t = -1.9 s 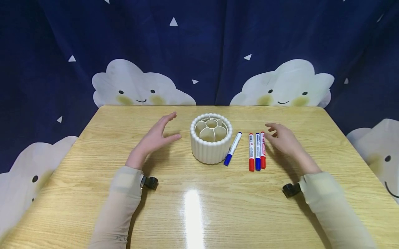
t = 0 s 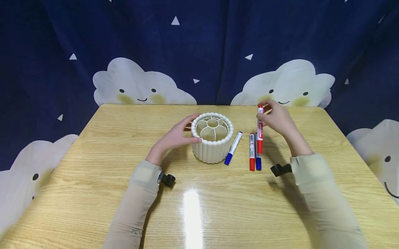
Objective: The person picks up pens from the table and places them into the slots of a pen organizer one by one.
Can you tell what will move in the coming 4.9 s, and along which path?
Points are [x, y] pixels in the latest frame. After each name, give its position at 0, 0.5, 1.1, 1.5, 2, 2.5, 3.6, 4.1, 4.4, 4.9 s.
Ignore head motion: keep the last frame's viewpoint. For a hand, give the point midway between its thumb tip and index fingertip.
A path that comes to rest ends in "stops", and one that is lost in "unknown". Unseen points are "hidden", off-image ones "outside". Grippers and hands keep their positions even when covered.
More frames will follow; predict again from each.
red-capped white marker: [260, 129] [248, 120] [242, 103] [236, 93] [225, 99] [223, 106] [221, 113] stops
right hand: [260, 110] [250, 99] [249, 82] [247, 73] [233, 82] [227, 95] [234, 105] [252, 120] [258, 129] [258, 135]

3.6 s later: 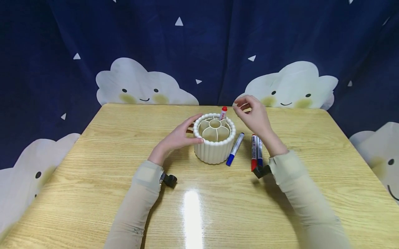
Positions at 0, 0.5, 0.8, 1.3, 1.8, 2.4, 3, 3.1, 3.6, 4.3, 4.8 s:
blue-capped white marker: [259, 151] [259, 151] [259, 151] [260, 152] [260, 151] [262, 141] [255, 122] [253, 119] [243, 106] [233, 108] [229, 115]
right hand: [236, 106] [254, 121] [260, 130] [260, 136] [259, 134] [261, 123] [257, 102] [255, 98] [249, 85] [239, 92] [233, 105]

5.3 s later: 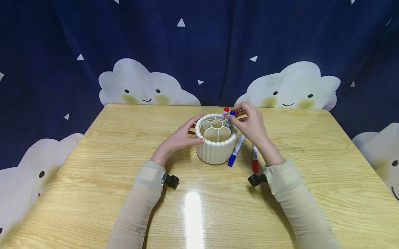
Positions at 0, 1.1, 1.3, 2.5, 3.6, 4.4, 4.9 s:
red-capped white marker: [256, 156] [256, 156] [256, 156] [256, 152] [255, 119] [243, 101] [229, 92]
right hand: [232, 113] [254, 124] [254, 128] [257, 135] [259, 98] [250, 78] [238, 68]

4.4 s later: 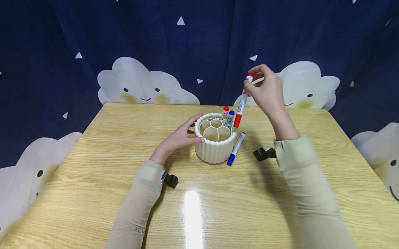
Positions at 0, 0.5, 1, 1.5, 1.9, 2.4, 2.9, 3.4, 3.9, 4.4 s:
red-capped white marker: [243, 100] [228, 91] [218, 96] [214, 103] [212, 110] [212, 113] stops
right hand: [250, 77] [238, 67] [224, 76] [218, 89] [214, 101] [213, 108] [229, 102] [242, 109] [243, 126] [242, 135]

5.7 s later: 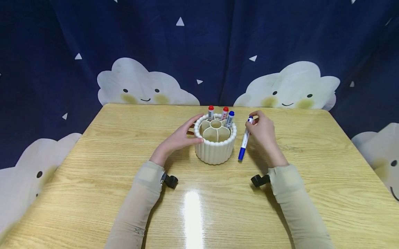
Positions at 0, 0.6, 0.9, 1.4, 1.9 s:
blue-capped white marker: [246, 139] [249, 127] [249, 122] [249, 115] [232, 124]
right hand: [251, 119] [257, 107] [259, 101] [264, 96] [238, 109]

